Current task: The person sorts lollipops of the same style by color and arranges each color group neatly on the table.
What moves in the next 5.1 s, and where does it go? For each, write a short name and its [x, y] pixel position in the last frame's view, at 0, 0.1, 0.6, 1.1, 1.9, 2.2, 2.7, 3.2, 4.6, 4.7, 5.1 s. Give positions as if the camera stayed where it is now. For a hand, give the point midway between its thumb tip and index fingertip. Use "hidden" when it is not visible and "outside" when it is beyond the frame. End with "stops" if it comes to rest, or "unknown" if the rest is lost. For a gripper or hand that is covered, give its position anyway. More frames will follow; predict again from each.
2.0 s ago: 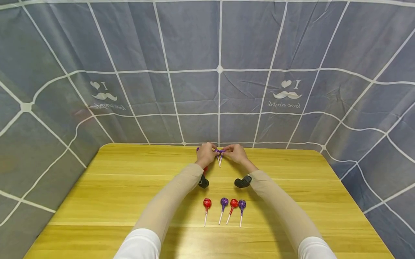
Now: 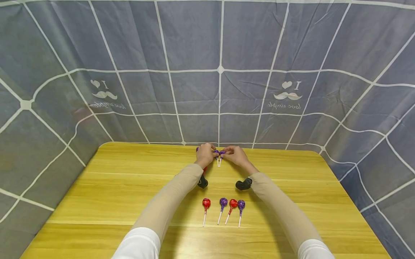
left hand: [215, 152] [215, 151] [215, 151] [215, 151] [210, 150] [209, 154] [207, 163] [200, 174] [207, 203] stops
right hand: [220, 153] [220, 153] [220, 153] [221, 153] [225, 156] [227, 158] [224, 168] [228, 180] [231, 205] stops

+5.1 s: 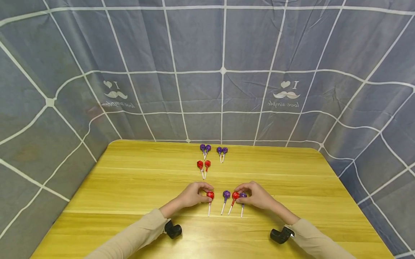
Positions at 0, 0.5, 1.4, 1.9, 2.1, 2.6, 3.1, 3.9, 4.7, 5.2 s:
red lollipop: [210, 200] [210, 200] [211, 199] [210, 198] [211, 196] [212, 190] [215, 179] [216, 167] [221, 165] [222, 167]
red lollipop: [234, 199] [234, 199] [234, 199] [234, 197] [234, 196] [234, 189] [235, 179] [230, 167] stops
left hand: [210, 196] [210, 196] [210, 196] [209, 194] [209, 192] [210, 186] [212, 175] [214, 164] [219, 162] [220, 163]
right hand: [233, 198] [233, 198] [233, 197] [234, 194] [233, 193] [234, 187] [234, 177] [230, 165] [228, 163] [226, 164]

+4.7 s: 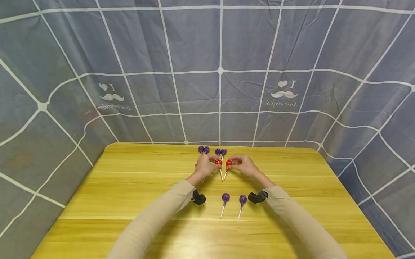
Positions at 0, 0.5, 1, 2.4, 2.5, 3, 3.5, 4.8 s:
left hand: [218, 163] [219, 165] [219, 165] [217, 163] [217, 164] [218, 174] [220, 186] [225, 198]
right hand: [227, 164] [225, 165] [224, 166] [225, 167] [226, 167] [234, 172] [241, 183] [241, 201]

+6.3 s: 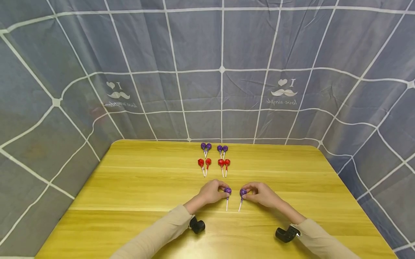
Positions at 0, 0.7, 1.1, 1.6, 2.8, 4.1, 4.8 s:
purple lollipop: [228, 196] [229, 196] [230, 192] [228, 187] [228, 164] [234, 150] [237, 152]
purple lollipop: [243, 197] [243, 196] [244, 193] [244, 186] [243, 168] [244, 152] [243, 152]
left hand: [227, 193] [228, 193] [228, 189] [227, 183] [227, 159] [232, 146] [235, 147]
right hand: [240, 194] [242, 193] [243, 190] [244, 183] [242, 165] [243, 148] [242, 148]

